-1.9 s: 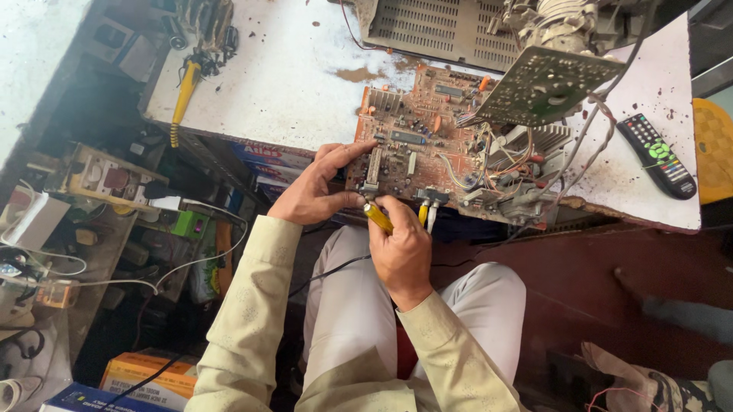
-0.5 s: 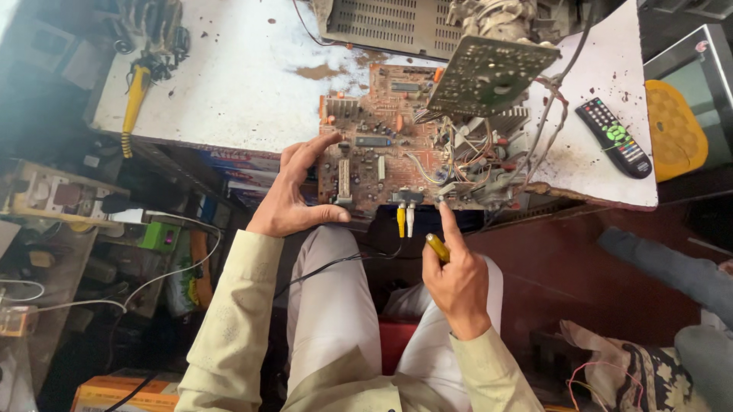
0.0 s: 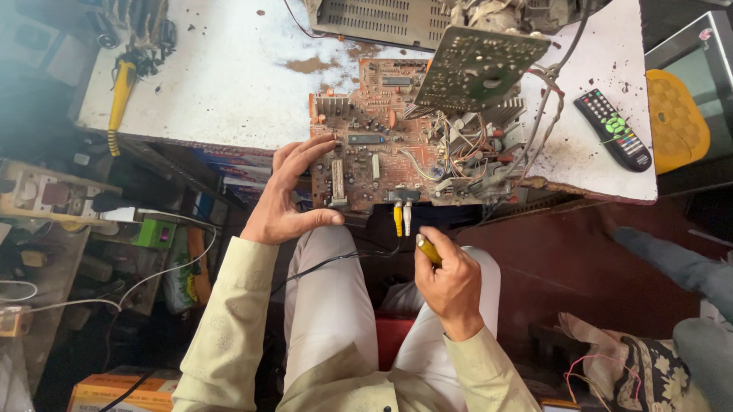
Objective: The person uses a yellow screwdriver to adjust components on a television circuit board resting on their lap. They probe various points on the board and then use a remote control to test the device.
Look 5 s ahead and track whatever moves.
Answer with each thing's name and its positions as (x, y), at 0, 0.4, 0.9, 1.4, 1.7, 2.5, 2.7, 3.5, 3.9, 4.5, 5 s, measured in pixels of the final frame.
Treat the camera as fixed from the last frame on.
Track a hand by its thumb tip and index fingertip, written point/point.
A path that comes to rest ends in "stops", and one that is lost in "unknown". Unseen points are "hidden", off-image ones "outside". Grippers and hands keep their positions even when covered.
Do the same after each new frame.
yellow screwdriver: (428, 248) (450, 264) (510, 243) (555, 247) (521, 234) (531, 221) (532, 224) (435, 243) (461, 233) (465, 224) (459, 229)
orange television circuit board: (403, 140) (407, 142) (415, 141) (416, 139) (415, 137) (418, 131) stops
left hand: (345, 229)/(333, 145) (340, 231)/(338, 149) (327, 211)/(334, 149) (323, 204)/(329, 130) (325, 201)/(328, 130) (329, 195)/(331, 131) (331, 197)/(331, 130) (340, 205)/(327, 123) (339, 202)/(331, 128) (335, 199)/(334, 133) (336, 199)/(333, 134)
right hand: (419, 241)/(424, 225) (442, 252)/(447, 243) (496, 231)/(493, 234) (538, 232)/(539, 228) (503, 223)/(499, 220) (508, 203)/(510, 203) (512, 209)/(513, 206) (424, 233)/(452, 197) (453, 210)/(461, 205) (454, 201)/(465, 200) (454, 208)/(462, 185)

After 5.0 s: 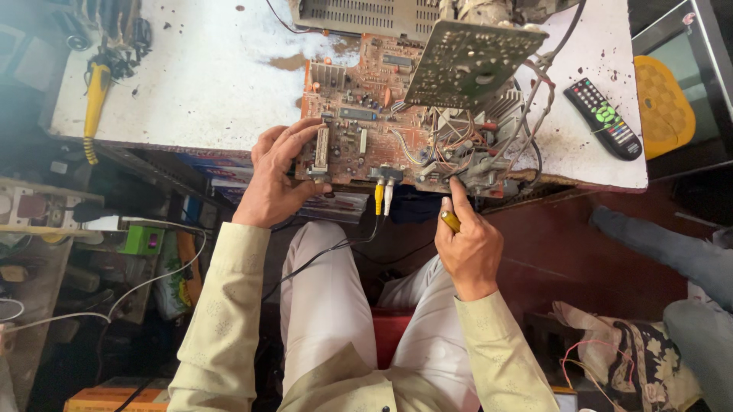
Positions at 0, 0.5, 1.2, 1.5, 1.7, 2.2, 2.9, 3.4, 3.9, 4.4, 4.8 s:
yellow screwdriver: (451, 221) (445, 226) (394, 188) (385, 180) (384, 177) (386, 198) (363, 212) (357, 214) (362, 291) (394, 303) (393, 302)
left hand: (327, 197)/(320, 130) (325, 197)/(318, 131) (325, 200)/(317, 134) (325, 198)/(315, 132) (325, 199)/(316, 133) (325, 198)/(315, 133) (325, 198)/(316, 133) (325, 198)/(315, 132) (333, 214)/(303, 118) (340, 166)/(341, 128) (343, 165)/(349, 137)
right hand: (445, 200)/(452, 177) (438, 207)/(446, 182) (390, 187)/(378, 149) (380, 183)/(372, 147) (380, 180)/(371, 143) (380, 198)/(364, 161) (360, 210)/(348, 171) (354, 215)/(349, 171) (342, 285)/(366, 290) (376, 298)/(383, 316) (375, 298)/(383, 316)

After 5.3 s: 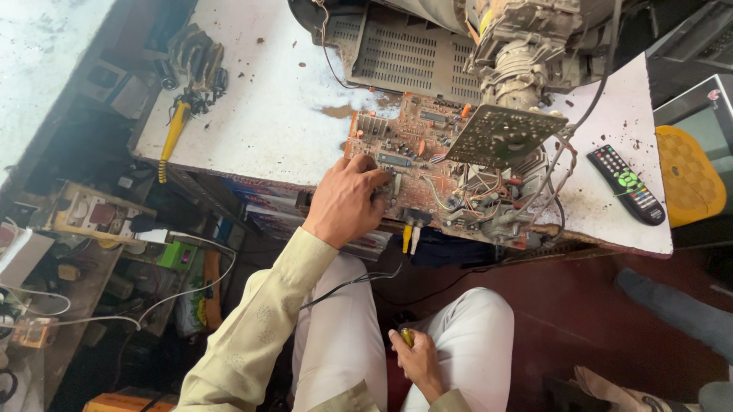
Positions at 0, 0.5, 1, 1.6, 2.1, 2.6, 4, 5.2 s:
left hand: (378, 198)/(387, 179) (376, 197)/(384, 186) (376, 199)/(385, 183) (390, 194)/(384, 175) (392, 215)/(382, 183) (362, 238)/(382, 168) (362, 236)/(370, 164) (370, 244)/(367, 165)

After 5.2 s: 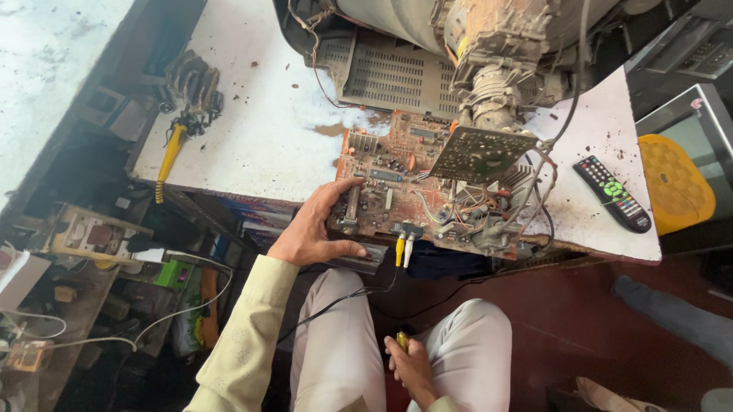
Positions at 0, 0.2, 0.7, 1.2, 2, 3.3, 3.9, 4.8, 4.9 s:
yellow screwdriver: (402, 341) (403, 341) (402, 340) (402, 341) (399, 341) (410, 240) (411, 306) (451, 296) (460, 287)
grey ribbon wire bundle: (424, 203) (424, 203) (424, 203) (424, 203) (424, 203) (424, 203) (424, 203) (396, 184) (398, 185)
left hand: (364, 256)/(359, 179) (364, 256)/(360, 179) (365, 254)/(336, 156) (353, 244)/(338, 156) (358, 213)/(360, 181) (358, 213)/(365, 174) (381, 207)/(375, 178) (400, 184)/(395, 179) (404, 197)/(395, 170)
right hand: (388, 337)/(392, 352) (388, 337)/(392, 352) (389, 337)/(392, 352) (388, 337)/(392, 352) (386, 336)/(389, 350) (405, 240)/(422, 212) (398, 299)/(400, 292) (437, 279)/(442, 272) (448, 267)/(454, 257)

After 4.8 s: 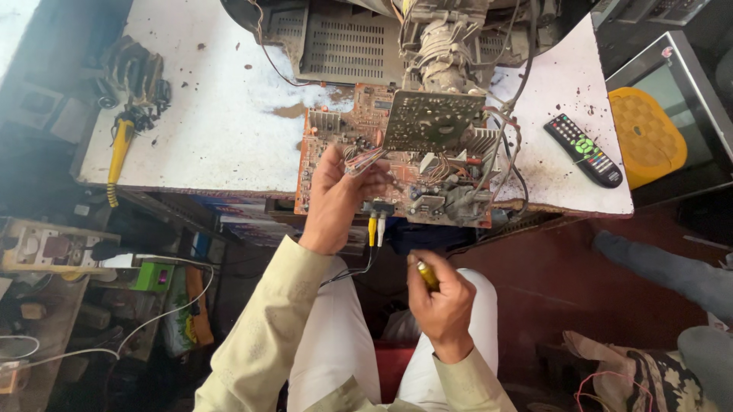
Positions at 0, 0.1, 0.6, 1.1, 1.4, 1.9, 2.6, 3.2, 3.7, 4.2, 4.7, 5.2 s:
yellow screwdriver: (427, 275) (436, 265) (460, 196) (436, 211) (426, 233) (449, 179) (444, 186) (439, 193) (440, 247) (391, 307) (408, 318) (382, 323)
grey ribbon wire bundle: (362, 164) (364, 165) (365, 162) (368, 162) (365, 160) (403, 170) (413, 161) (416, 167) (414, 173) (391, 163) stops
left hand: (365, 163)/(360, 158) (371, 177)/(358, 150) (371, 174)/(375, 173) (371, 181)/(375, 177) (361, 181)/(369, 158) (391, 162)/(393, 161) (404, 159)/(412, 131) (412, 152)/(413, 145) (412, 153)/(415, 140) (393, 192)/(380, 153) (343, 248)/(331, 269) (295, 159)/(289, 160)
right hand: (413, 259)/(417, 252) (421, 246)/(427, 234) (436, 173)/(435, 159) (404, 199)/(397, 192) (400, 212)/(409, 185) (423, 153)/(420, 156) (418, 162)/(418, 144) (412, 171)/(406, 155) (421, 222)/(421, 204) (372, 301)/(374, 297) (386, 305)/(402, 328) (370, 325)/(373, 335)

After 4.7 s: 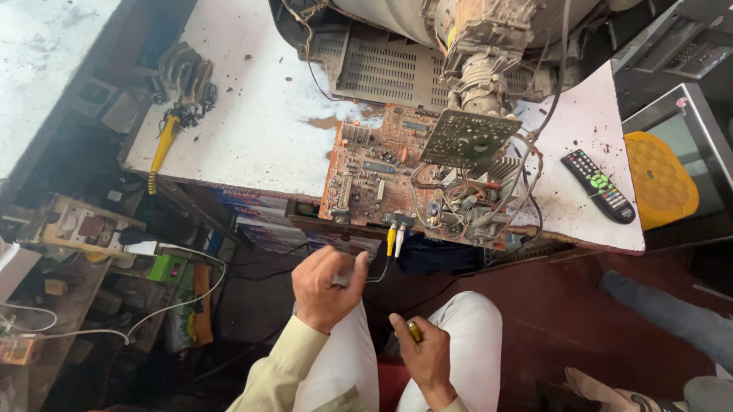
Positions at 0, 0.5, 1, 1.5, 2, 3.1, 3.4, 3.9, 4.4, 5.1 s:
yellow screwdriver: (415, 332) (387, 335) (404, 335) (409, 337) (406, 335) (404, 336) (400, 337) (398, 254) stops
thin red and black wire: (314, 79) (314, 79) (311, 65) (311, 65) (324, 64) (312, 81) (314, 81) (310, 80) (309, 78) (302, 82)
left hand: (363, 254)/(350, 272) (326, 167)/(320, 168) (324, 110)/(337, 106) (323, 107)/(334, 93) (368, 120)/(371, 130) (324, 142)/(335, 140) (323, 144)/(336, 140) (327, 145)/(330, 139) (330, 139)/(334, 136) (326, 136)/(326, 131)
right hand: (393, 317)/(407, 341) (375, 336)/(377, 347) (391, 334)/(394, 346) (395, 335)/(394, 340) (393, 333)/(394, 343) (391, 335)/(391, 343) (385, 334)/(388, 345) (388, 245)/(393, 220) stops

